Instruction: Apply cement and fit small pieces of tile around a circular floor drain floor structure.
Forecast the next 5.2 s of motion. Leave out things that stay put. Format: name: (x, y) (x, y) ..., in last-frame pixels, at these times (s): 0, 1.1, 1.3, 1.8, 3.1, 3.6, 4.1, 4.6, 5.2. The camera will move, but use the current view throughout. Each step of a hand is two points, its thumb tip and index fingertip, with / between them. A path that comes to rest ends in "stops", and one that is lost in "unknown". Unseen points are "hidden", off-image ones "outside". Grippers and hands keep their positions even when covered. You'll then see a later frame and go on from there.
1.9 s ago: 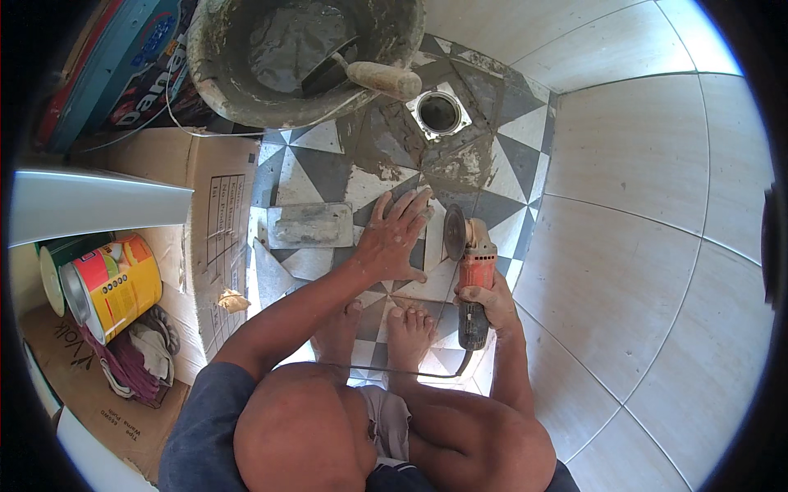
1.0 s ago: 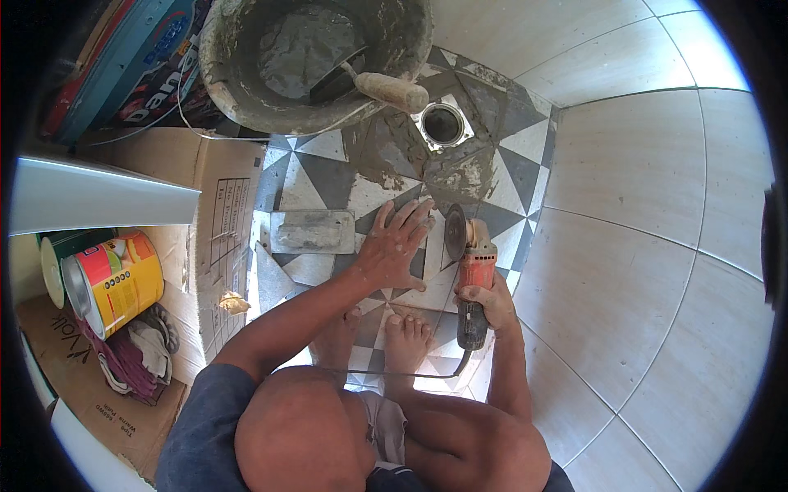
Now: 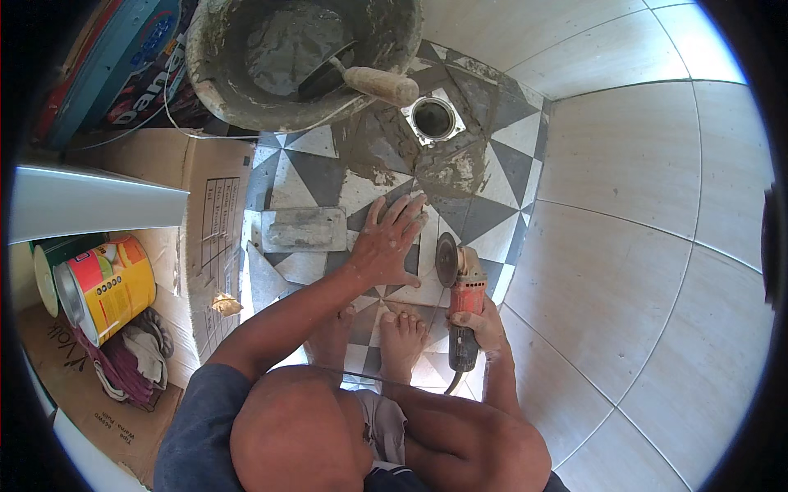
orange angle grinder: (467, 299) (468, 275) (468, 274) (469, 274) (476, 314) (480, 310) (483, 311) (472, 318) (447, 313)
white tile strip: (424, 246) (424, 246) (425, 244) (425, 245) (428, 240) (426, 232) (410, 245) (383, 216) (387, 227)
notched white tile offcut: (433, 277) (435, 272) (435, 270) (436, 271) (447, 248) (447, 246) (444, 268) (424, 229) (409, 227)
left hand: (415, 284)/(424, 216) (416, 284)/(422, 218) (416, 283)/(424, 218) (417, 285)/(424, 218) (419, 276)/(424, 206) (414, 266)/(415, 206) (405, 254)/(402, 225) (372, 168)/(377, 181) (367, 167)/(367, 182)
right hand: (456, 316)/(458, 297) (457, 291)/(459, 272) (457, 290)/(459, 271) (459, 291)/(463, 269) (464, 331)/(466, 308) (467, 328)/(472, 302) (467, 328)/(474, 302) (464, 337)/(461, 305) (433, 335)/(437, 294)

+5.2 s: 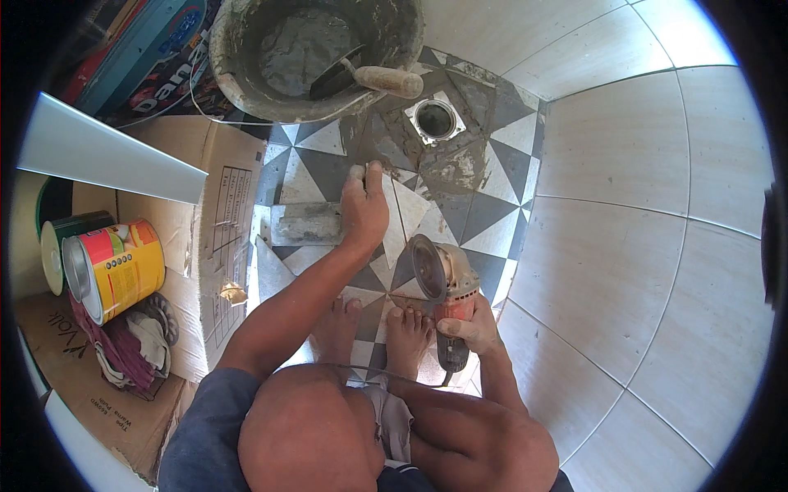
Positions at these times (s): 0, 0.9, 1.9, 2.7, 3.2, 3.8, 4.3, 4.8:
orange angle grinder: (453, 305) (446, 305) (445, 301) (441, 288) (447, 293) (459, 307) (470, 293) (473, 299)
white tile strip: (393, 221) (389, 228) (395, 244) (398, 258) (381, 245) (362, 247) (339, 252) (342, 239)
left hand: (374, 164)/(374, 179) (368, 177)/(368, 185) (378, 191)/(378, 200) (385, 207)/(384, 216) (363, 199)/(371, 217) (340, 199)/(357, 202) (314, 205)/(329, 206) (314, 191)/(330, 201)
right hand: (440, 326)/(442, 288) (431, 325)/(434, 290) (431, 320)/(432, 289) (429, 304)/(429, 279) (442, 307)/(436, 287) (475, 289)/(442, 291) (493, 290)/(454, 289) (451, 315)/(464, 304)

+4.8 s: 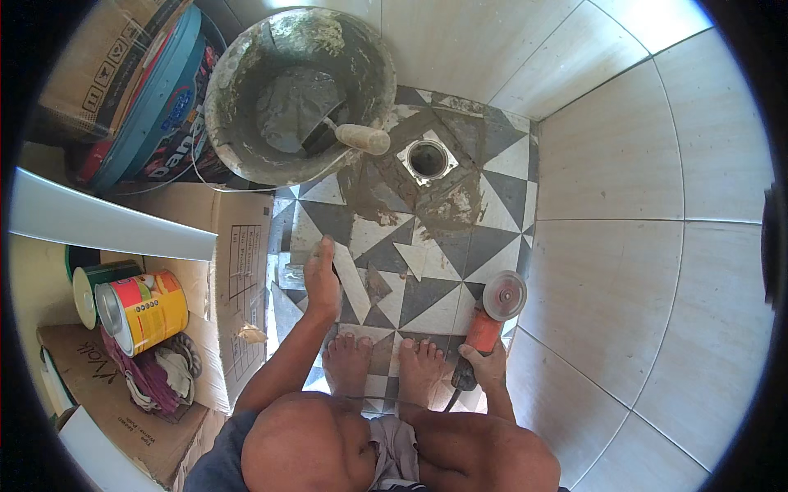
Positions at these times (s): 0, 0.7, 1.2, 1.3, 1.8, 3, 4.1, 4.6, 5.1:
orange angle grinder: (486, 330) (485, 322) (472, 323) stops
wooden-handled trowel: (340, 133) (340, 133) (340, 133) (341, 131) (323, 111) (418, 153) (446, 187) (457, 224) (455, 204)
white tile strip: (352, 282) (359, 270) (341, 263) (338, 269) (285, 194) (318, 198) (328, 279) stops
small dark tile piece: hidden hidden (325, 253) (321, 253) hidden hidden (310, 231) (317, 227) (315, 226)
left hand: (323, 239)/(338, 247) (325, 234)/(340, 242) (301, 229)/(328, 226) (305, 231)/(331, 227) (301, 178)/(291, 181) (327, 209)/(310, 199) (320, 228)/(319, 229) stops
right hand: (464, 347)/(479, 335) (460, 344)/(486, 329) (373, 175)/(366, 135) (367, 152)/(363, 127) (334, 102)/(346, 104) (494, 181)/(478, 202) (456, 226)/(468, 208) (469, 265)/(480, 242) (467, 246)/(476, 221)

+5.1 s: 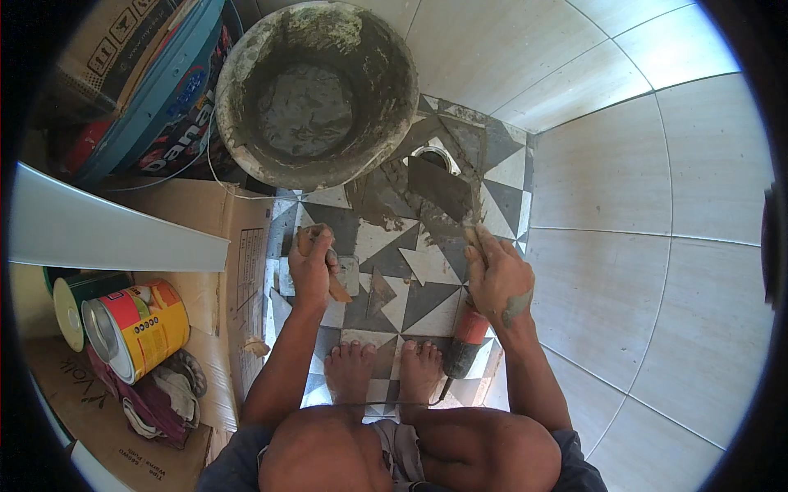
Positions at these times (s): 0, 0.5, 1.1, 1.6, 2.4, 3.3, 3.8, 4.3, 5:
wooden-handled trowel: (458, 212) (463, 223) (458, 214) (436, 196) (478, 179) (351, 140) stops
white tile strip: (335, 283) (336, 284) (332, 287) (334, 289) (321, 272) (390, 246) (400, 223) (413, 192) (406, 188)
small dark tile piece: (315, 231) (317, 234) (311, 235) (315, 235) (313, 233) (363, 222) (384, 239) (329, 226) (304, 256)
left hand: (325, 230)/(323, 231) (324, 230)/(324, 233) (320, 233)/(321, 234) (323, 234)/(323, 235) (278, 234)/(314, 230) (372, 203)/(379, 214) (389, 215)/(385, 209) (339, 227)/(331, 222) (309, 263)/(307, 256)
right hand: (474, 254)/(480, 229) (479, 261)/(486, 236) (470, 252)/(479, 239) (449, 235)/(459, 216) (488, 234)/(493, 215) (398, 268)/(400, 249) (407, 245)/(418, 222) (410, 203)/(422, 188) (414, 198)/(416, 182)

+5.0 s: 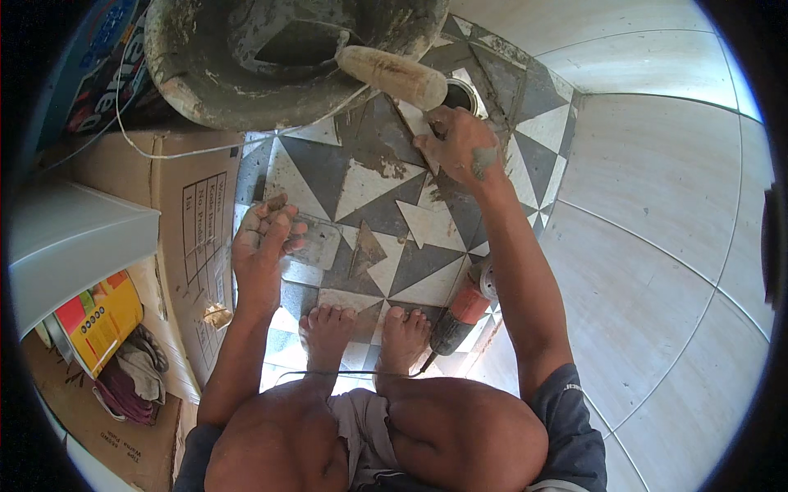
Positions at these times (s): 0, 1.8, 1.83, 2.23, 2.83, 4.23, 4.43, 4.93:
white tile strip: (417, 124) (410, 103) (411, 104) (408, 104) (408, 107) (408, 112) (405, 112) (415, 122)
left hand: (280, 215)/(282, 202) (287, 226)/(284, 212) (287, 226)/(284, 211) (289, 227)/(285, 212) (291, 228)/(286, 211) (292, 226)/(285, 211) (291, 227)/(285, 212) (385, 145)/(386, 116)
right hand: (425, 138)/(431, 118) (416, 128)/(423, 100) (417, 128)/(424, 100) (418, 128)/(419, 103) (413, 129)/(409, 98) (414, 127)/(416, 113) (414, 125)/(412, 114) (428, 166)/(432, 144)

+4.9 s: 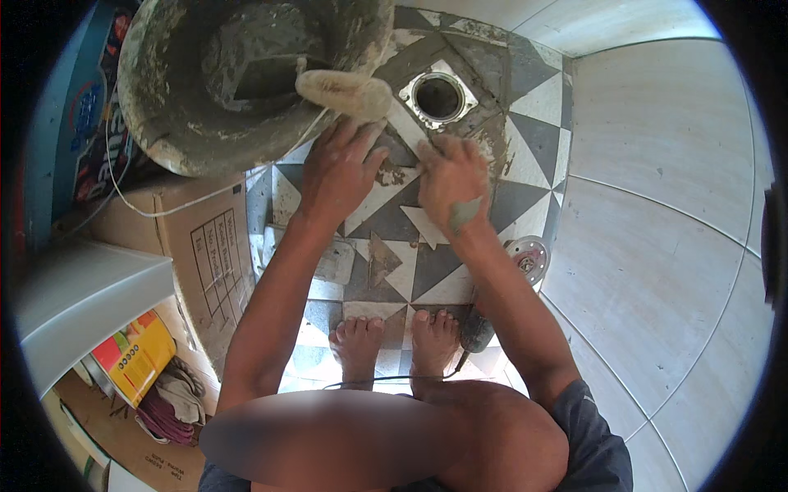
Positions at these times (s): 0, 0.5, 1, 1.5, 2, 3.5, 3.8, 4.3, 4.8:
left hand: (379, 155)/(373, 126) (393, 139)/(387, 103) (401, 143)/(386, 104) (404, 146)/(390, 106) (404, 143)/(391, 104) (395, 132)/(383, 103) stops
right hand: (427, 166)/(427, 143) (399, 190)/(418, 149) (389, 210)/(414, 163) (397, 203)/(420, 156) (421, 185)/(420, 152) (408, 188)/(420, 146) (405, 193)/(421, 147) (398, 186)/(416, 140) (393, 189)/(413, 137)

